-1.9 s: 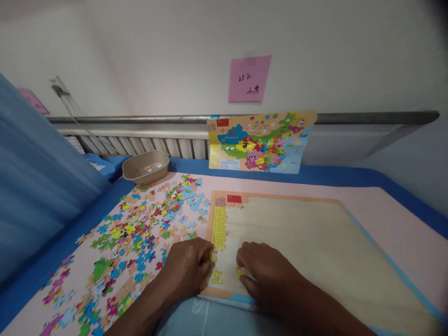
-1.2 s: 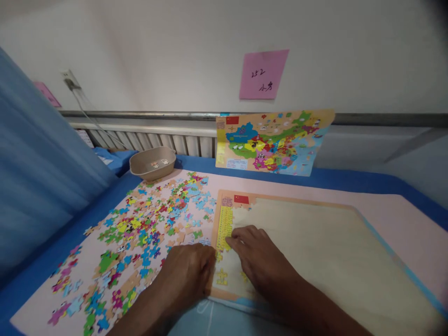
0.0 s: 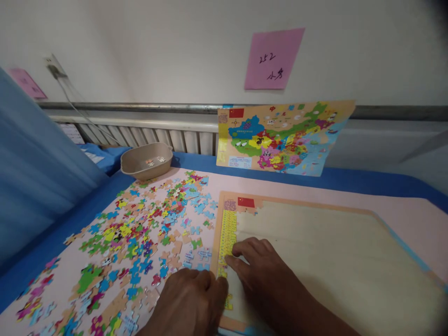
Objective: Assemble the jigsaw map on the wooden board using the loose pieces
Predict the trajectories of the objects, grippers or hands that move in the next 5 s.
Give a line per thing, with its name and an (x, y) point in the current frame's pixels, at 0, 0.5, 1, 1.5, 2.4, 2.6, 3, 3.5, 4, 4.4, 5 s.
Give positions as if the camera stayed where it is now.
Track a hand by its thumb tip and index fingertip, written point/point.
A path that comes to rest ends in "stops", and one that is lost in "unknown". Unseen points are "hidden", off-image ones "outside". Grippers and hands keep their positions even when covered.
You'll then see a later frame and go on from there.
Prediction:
left hand: (213, 295)/(216, 299) (214, 280)/(216, 282) (216, 295)/(216, 311) (208, 274)/(209, 282) (213, 278)/(211, 284) (213, 279)/(211, 284) (212, 276)/(215, 278) (208, 273)/(216, 274) (209, 277)/(212, 280) (214, 277)/(213, 281) (214, 279)/(219, 272)
right hand: (241, 264)/(228, 264) (240, 263)/(227, 263) (242, 264)/(231, 267) (231, 288)/(237, 286) (236, 262)/(239, 266) (235, 261)/(239, 266) (243, 246)/(242, 252) (271, 302)/(263, 292) (250, 282)/(245, 272) (234, 265)/(234, 263) (234, 265)/(233, 261)

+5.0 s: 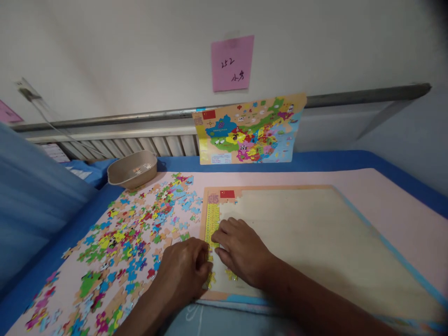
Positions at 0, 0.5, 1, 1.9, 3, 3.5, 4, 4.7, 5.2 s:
left hand: (202, 263)/(206, 257) (201, 261)/(205, 256) (203, 258)/(205, 260) (198, 257)/(206, 253) (204, 254)/(208, 261) (204, 255)/(207, 261) (203, 259)/(206, 265) (197, 254)/(199, 257) (203, 258)/(202, 259)

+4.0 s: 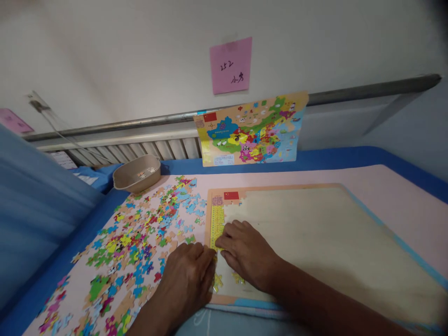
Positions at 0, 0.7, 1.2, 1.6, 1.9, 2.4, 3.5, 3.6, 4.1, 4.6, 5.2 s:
left hand: (210, 262)/(212, 268) (203, 257)/(206, 260) (209, 261)/(208, 262) (207, 259)/(209, 262) (201, 257)/(204, 261) (201, 265)/(203, 271) (209, 280)/(210, 286) (206, 280)/(210, 281) (201, 284)/(217, 262) (203, 280)/(217, 263) (203, 287)/(215, 266)
right hand: (223, 250)/(223, 252) (223, 250)/(222, 251) (224, 250)/(222, 250) (225, 246)/(225, 250) (253, 269)/(247, 267) (252, 279)/(244, 277) (230, 260)/(226, 256) (230, 260)/(225, 257) (232, 253)/(228, 252) (232, 254)/(229, 255) (230, 258)/(227, 257)

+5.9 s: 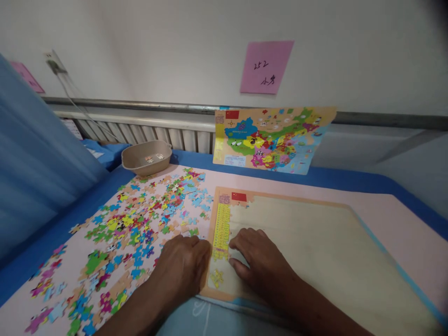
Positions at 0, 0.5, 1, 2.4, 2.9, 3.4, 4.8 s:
yellow jigsaw piece: hidden hidden hidden (244, 267) (236, 268) (236, 269) (233, 270)
left hand: (204, 253)/(204, 262) (201, 253)/(198, 263) (195, 275)/(198, 281) (194, 274)/(193, 279) (200, 281)/(200, 283) stops
right hand: (234, 257)/(231, 252) (233, 255)/(231, 254) (236, 252)/(235, 257) (252, 270)/(248, 266) (250, 275)/(240, 266) (247, 272)/(238, 265) (245, 278)/(235, 267)

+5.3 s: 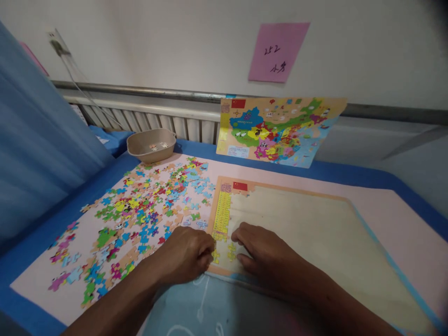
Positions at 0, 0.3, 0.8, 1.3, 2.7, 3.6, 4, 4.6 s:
yellow jigsaw piece: (232, 250) (231, 251) (231, 251) (224, 257) stops
left hand: (203, 255)/(202, 259) (201, 254)/(200, 259) (200, 254)/(198, 257) (202, 256)/(201, 259) (202, 257)/(201, 261) (200, 251)/(200, 256) stops
right hand: (248, 255)/(235, 245) (247, 254)/(235, 245) (243, 256)/(234, 247) (236, 262)/(227, 254) (233, 261)/(225, 253) (236, 261)/(227, 250) (239, 259)/(227, 249) (234, 261)/(225, 252)

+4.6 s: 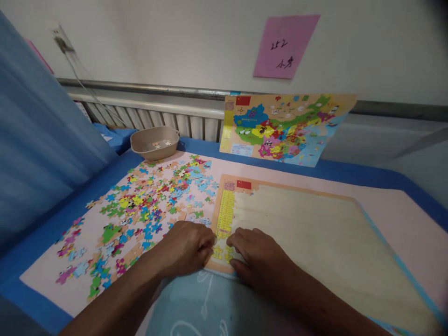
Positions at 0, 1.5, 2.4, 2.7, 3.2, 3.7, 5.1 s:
left hand: (202, 248)/(200, 254) (210, 258)/(209, 259) (207, 255)/(205, 257) (206, 254)/(205, 256) (208, 254)/(207, 258) (207, 253)/(205, 257) (202, 251)/(202, 253)

